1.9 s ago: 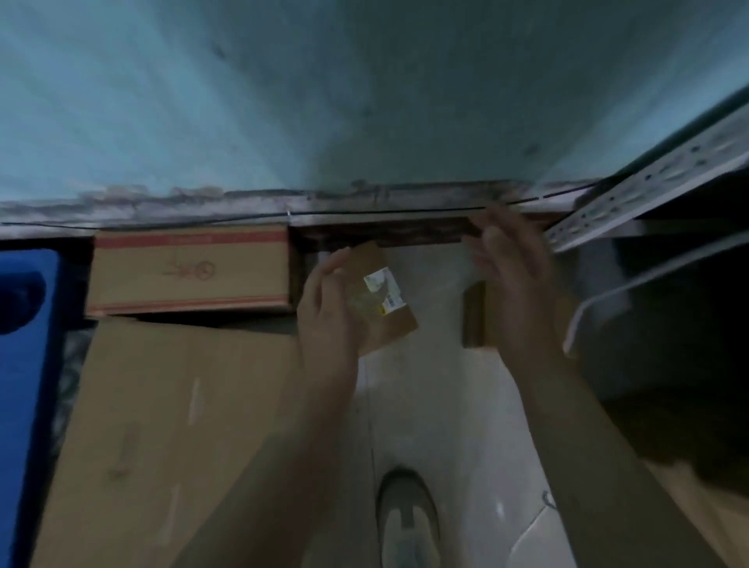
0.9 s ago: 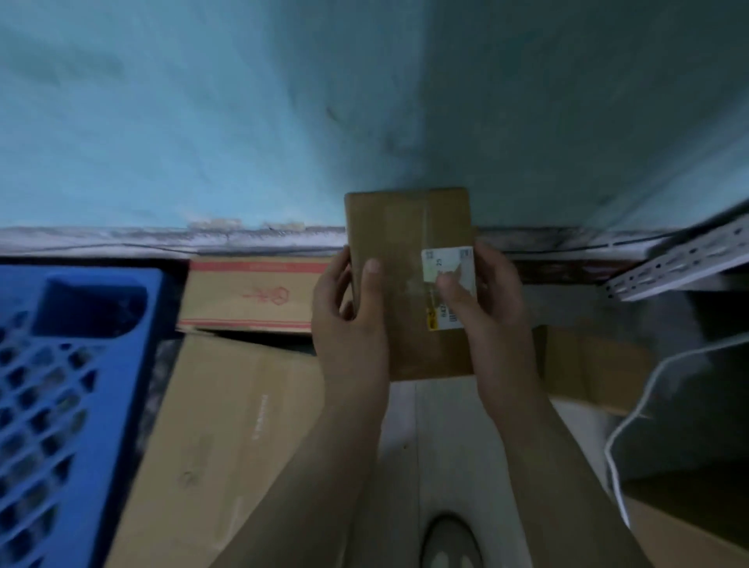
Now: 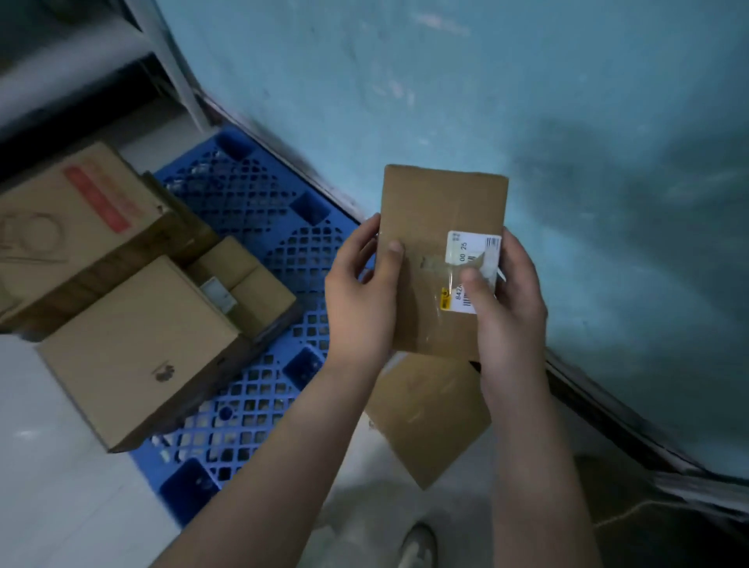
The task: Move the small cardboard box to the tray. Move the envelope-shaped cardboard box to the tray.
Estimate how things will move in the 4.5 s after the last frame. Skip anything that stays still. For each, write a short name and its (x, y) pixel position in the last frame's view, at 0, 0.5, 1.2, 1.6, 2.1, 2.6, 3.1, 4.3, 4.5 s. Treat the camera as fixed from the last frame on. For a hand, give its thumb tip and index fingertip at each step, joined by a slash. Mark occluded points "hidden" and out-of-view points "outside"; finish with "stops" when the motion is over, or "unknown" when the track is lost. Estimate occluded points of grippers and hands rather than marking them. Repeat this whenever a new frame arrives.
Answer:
small cardboard box with white label: (442, 260) (220, 237) (223, 248) (216, 261) stops
left hand: (394, 239)/(383, 212) (162, 233)/(157, 217) (188, 250)/(178, 242) (202, 273)/(179, 258) (190, 252)/(182, 245) (211, 204)/(219, 191) (405, 269)/(421, 253) (601, 456)/(608, 448) (601, 459)/(599, 447)
right hand: (466, 271)/(493, 228) (221, 232)/(231, 201) (221, 238)/(227, 217) (216, 254)/(217, 234) (212, 244)/(210, 230) (255, 224)/(262, 207) (465, 310)/(483, 296) (651, 502)/(668, 508) (651, 513)/(665, 524)

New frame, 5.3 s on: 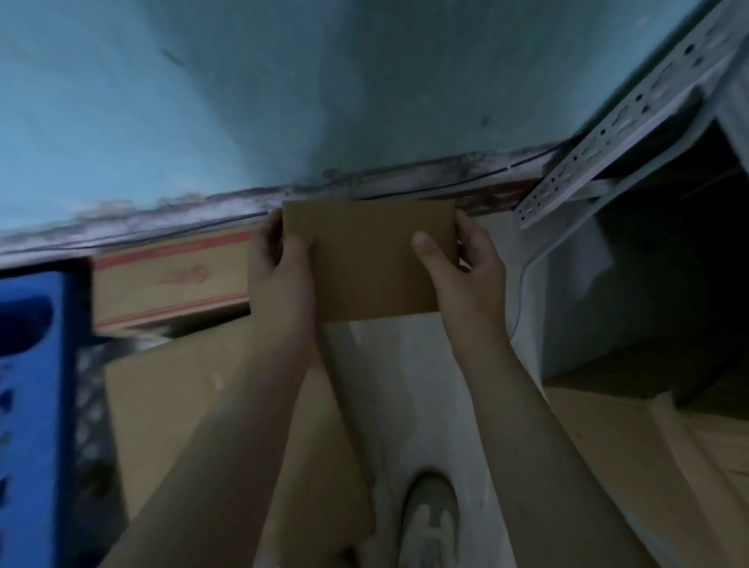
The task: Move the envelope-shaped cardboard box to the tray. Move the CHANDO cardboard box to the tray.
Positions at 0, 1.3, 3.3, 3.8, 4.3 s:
plain envelope-shaped cardboard box: (370, 260) hidden outside stops

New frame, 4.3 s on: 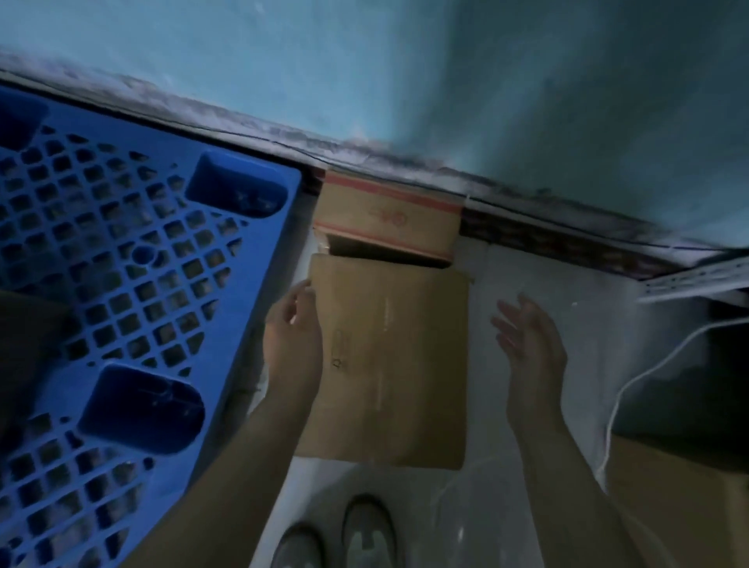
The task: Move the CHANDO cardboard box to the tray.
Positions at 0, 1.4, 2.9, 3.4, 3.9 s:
CHANDO cardboard box: (384, 361) hidden outside outside hidden
right hand: (519, 304)/(516, 292) (304, 335)/(502, 97) outside outside unknown

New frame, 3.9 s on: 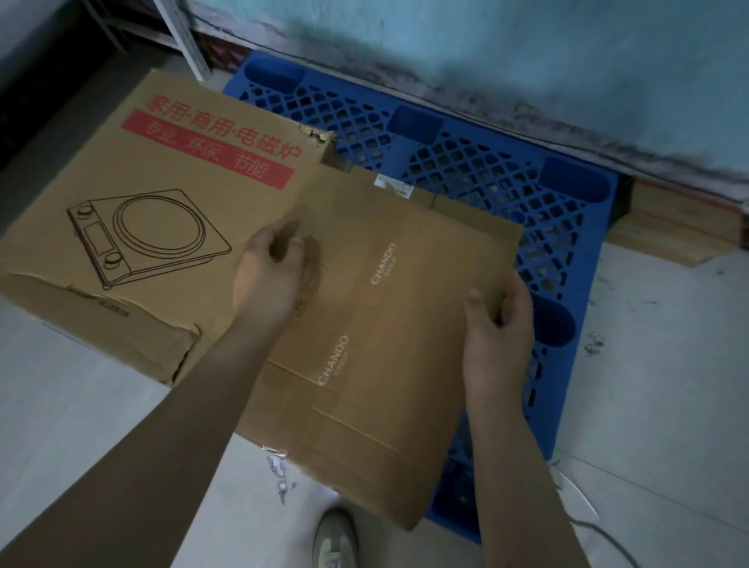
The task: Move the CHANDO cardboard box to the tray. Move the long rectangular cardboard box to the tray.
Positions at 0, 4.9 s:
CHANDO cardboard box: (369, 328) (352, 323)
long cardboard box with red stripes: (679, 223) (444, 177)
left hand: (298, 237)/(293, 218) (369, 129)/(349, 118)

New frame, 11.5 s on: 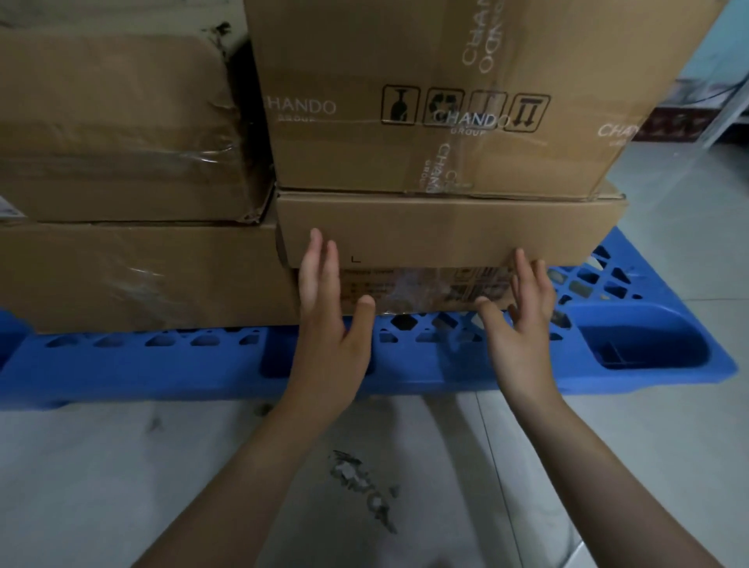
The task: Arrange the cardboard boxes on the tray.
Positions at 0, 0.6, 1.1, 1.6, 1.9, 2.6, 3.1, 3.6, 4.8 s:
CHANDO cardboard box: (462, 82) (455, 76) (458, 84) (458, 84) (458, 84) (448, 83) (451, 63) (432, 55) (451, 65)
flat Huawei cardboard box: (445, 231) (441, 220) (442, 221) (442, 221) (442, 221) (437, 235) stops
left hand: (363, 291)/(333, 234) (356, 293)/(338, 246) (344, 299)/(306, 264) (325, 308)/(295, 272) (329, 309)/(298, 267) (353, 313)/(288, 272) (303, 276)/(255, 197) (362, 253)/(342, 172) (238, 245)/(203, 180)
right hand: (480, 295)/(518, 246) (487, 296)/(505, 248) (505, 288)/(524, 263) (512, 291)/(523, 262) (521, 288)/(533, 258) (528, 300)/(537, 268) (610, 256)/(659, 204) (561, 182)/(636, 97) (546, 203)/(643, 125)

